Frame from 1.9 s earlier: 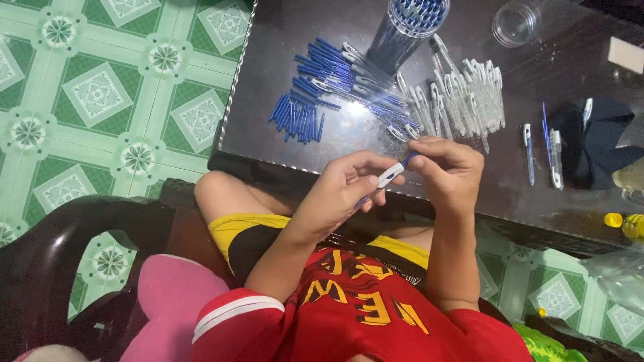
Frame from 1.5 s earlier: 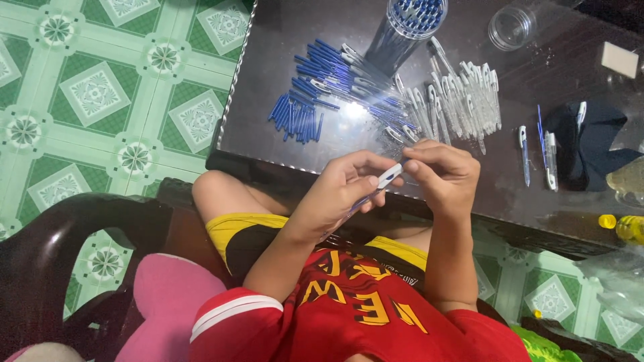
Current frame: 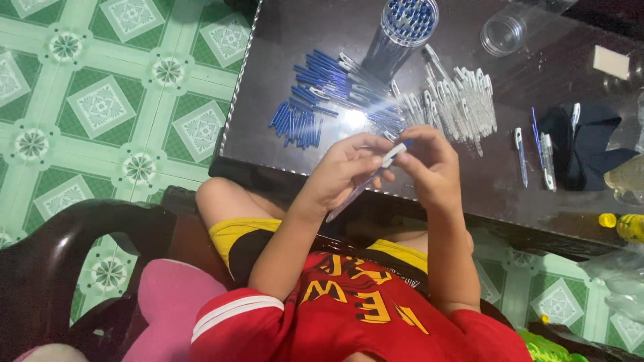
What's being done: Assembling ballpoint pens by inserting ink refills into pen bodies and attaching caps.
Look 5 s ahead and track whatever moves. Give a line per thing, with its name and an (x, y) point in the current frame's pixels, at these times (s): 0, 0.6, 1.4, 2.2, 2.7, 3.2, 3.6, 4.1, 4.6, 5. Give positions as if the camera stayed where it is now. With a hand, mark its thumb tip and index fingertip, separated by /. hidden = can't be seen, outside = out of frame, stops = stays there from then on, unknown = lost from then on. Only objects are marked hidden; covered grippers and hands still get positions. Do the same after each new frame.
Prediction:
assembled blue pen with white clip: (369, 180) outside (417, 12) hidden hidden hidden hidden hidden hidden hidden
left hand: (382, 162)/(392, 144) (338, 131)/(340, 130) (324, 126)/(325, 125) (333, 138)/(328, 132) (331, 137)/(321, 127) (331, 141)/(326, 135) (362, 140)/(342, 126) (321, 149)/(327, 153) (339, 160)/(346, 159) (340, 157)/(346, 157)
right hand: (398, 151)/(403, 135) outside (410, 8)/(411, 4) (447, 19)/(454, 4) (386, 40)/outside (445, 124)/(455, 117) (424, 132)/(424, 137) (378, 141)/(384, 132) (382, 133)/(381, 120) (397, 121)/(393, 112)

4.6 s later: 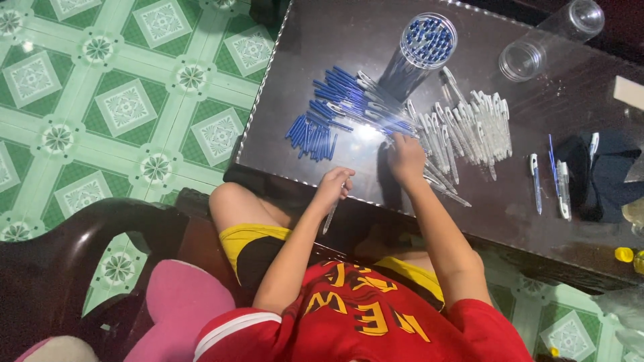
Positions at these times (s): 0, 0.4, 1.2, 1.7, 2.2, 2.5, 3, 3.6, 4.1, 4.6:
clear pen barrel with white clip: (333, 206) (335, 204) (371, 189) (370, 190) (331, 175) (330, 174) (337, 174) stops
thin blue ink refill: hidden hidden hidden hidden hidden hidden (376, 127) (376, 143) stops
left hand: (348, 171)/(355, 170) (349, 168)/(356, 168) (374, 174)/(374, 170) (371, 173)/(372, 172) (342, 166)/(344, 170) (340, 165)/(343, 170) (348, 166)/(350, 170) stops
right hand: (392, 147)/(392, 135) (408, 137)/(404, 128) (374, 165)/(369, 161) (374, 166)/(370, 166) (393, 137)/(396, 128) (391, 135)/(397, 128) (398, 114)/(402, 112) stops

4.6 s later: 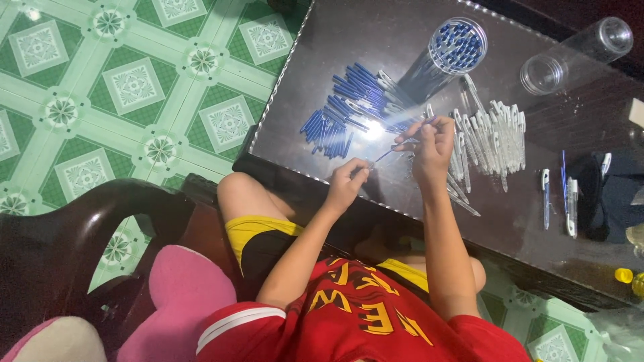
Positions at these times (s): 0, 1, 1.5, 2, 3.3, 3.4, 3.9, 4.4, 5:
clear pen barrel with white clip: (354, 174) (343, 178) (319, 175) (335, 176) (341, 184) (341, 184) (353, 174) (358, 175) (359, 175)
thin blue ink refill: (399, 145) (356, 163) (355, 161) (353, 160) (360, 159) (360, 158) (375, 155) (380, 160) (382, 160)
short blue pen plunger tube: hidden hidden hidden (387, 127) (394, 124) (395, 123) (422, 120) (426, 123) (430, 127)
left hand: (368, 169)/(371, 171) (354, 170)/(360, 173) (328, 162)/(334, 168) (345, 167)/(351, 174) (352, 167)/(358, 170) (352, 167)/(358, 171) (364, 166)/(370, 170) (367, 168)/(373, 174) (368, 168)/(374, 175)
right hand: (427, 122)/(431, 121) (392, 135)/(386, 141) (358, 155)/(356, 154) (400, 114)/(402, 118) (401, 113)/(399, 114) (401, 112)/(400, 114) (428, 115)/(425, 116) (431, 118)/(427, 117) (434, 123)/(432, 121)

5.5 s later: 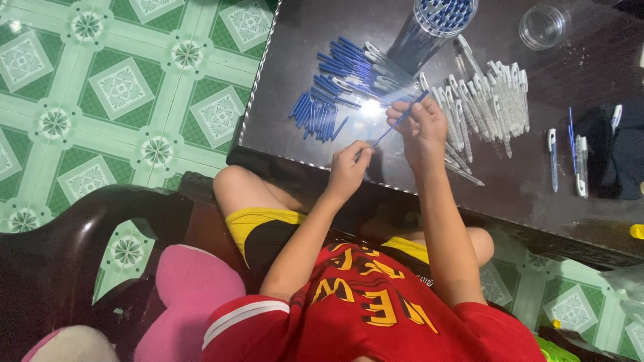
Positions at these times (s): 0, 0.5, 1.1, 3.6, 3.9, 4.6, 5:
clear pen barrel with white clip: (358, 159) (361, 160) (351, 177) outside hidden hidden hidden
short blue pen plunger tube: (413, 107) (413, 107) (366, 146) hidden hidden hidden hidden
left hand: (369, 149)/(375, 154) (373, 150)/(381, 151) (364, 152)/(374, 147) (343, 142)/(342, 138) (342, 143)/(340, 139) (336, 142)/(335, 138) (330, 142)/(326, 140)
right hand: (414, 102)/(415, 102) (405, 110)/(432, 84) (376, 150)/(369, 138) outside unknown

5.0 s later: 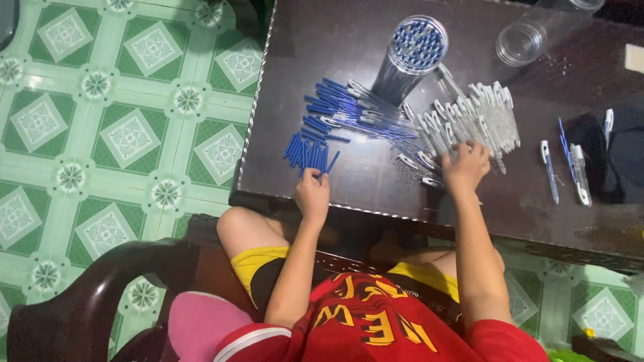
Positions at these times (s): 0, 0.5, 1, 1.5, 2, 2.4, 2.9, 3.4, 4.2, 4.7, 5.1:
clear pen barrel with white clip: hidden (458, 164) (341, 187) (345, 189) (355, 188) (365, 188) (364, 191) (359, 194) (339, 184) (341, 184) (352, 186)
thin blue ink refill: hidden hidden hidden hidden hidden hidden hidden hidden hidden (391, 124) (386, 145)
left hand: (323, 175)/(319, 174) (353, 176)/(348, 176) (344, 174)/(346, 164) (351, 179)/(344, 162) (360, 181)/(357, 157) (369, 186)/(373, 164) (371, 191)/(377, 171) (363, 191)/(368, 176) (344, 182)/(348, 166) (345, 184)/(350, 167) (355, 185)/(362, 170)
right hand: (445, 154)/(454, 147) (445, 152)/(449, 155) (393, 172)/(393, 165) (398, 155)/(402, 154) (389, 157)/(392, 152) (381, 167)/(378, 161) (376, 182)/(376, 172) (365, 181)/(365, 176) (390, 137)/(390, 134) (389, 124)/(388, 121) (396, 132)/(395, 130)

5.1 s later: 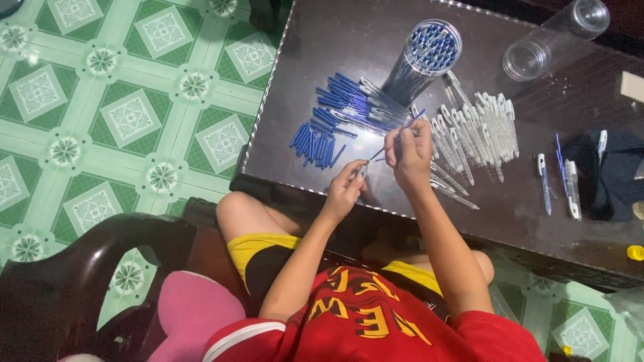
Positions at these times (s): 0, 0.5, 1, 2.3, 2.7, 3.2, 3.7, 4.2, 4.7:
clear pen barrel with white clip: (357, 178) (359, 179) (357, 181) (321, 197) (332, 196) (346, 186) stops
thin blue ink refill: (395, 138) (391, 146) (372, 159) hidden (342, 158) (358, 165) hidden hidden hidden
short blue pen plunger tube: (338, 155) (338, 155) (338, 155) (339, 149) (362, 151) (378, 141) (369, 151) (373, 158) (367, 165)
left hand: (360, 177)/(368, 162) (363, 179)/(371, 163) (360, 181)/(368, 164) (322, 172)/(328, 164) (336, 174)/(342, 167) (351, 178)/(359, 170) (352, 176)/(360, 170) (355, 181)/(364, 174) (356, 182)/(365, 173)
right hand: (407, 126)/(406, 125) (402, 131)/(403, 130) (375, 148)/(378, 142) (344, 160)/(344, 158) (355, 162)/(355, 142) (364, 143)/(369, 139) (359, 158)/(362, 148) (376, 145)/(369, 150) (377, 145)/(365, 147)

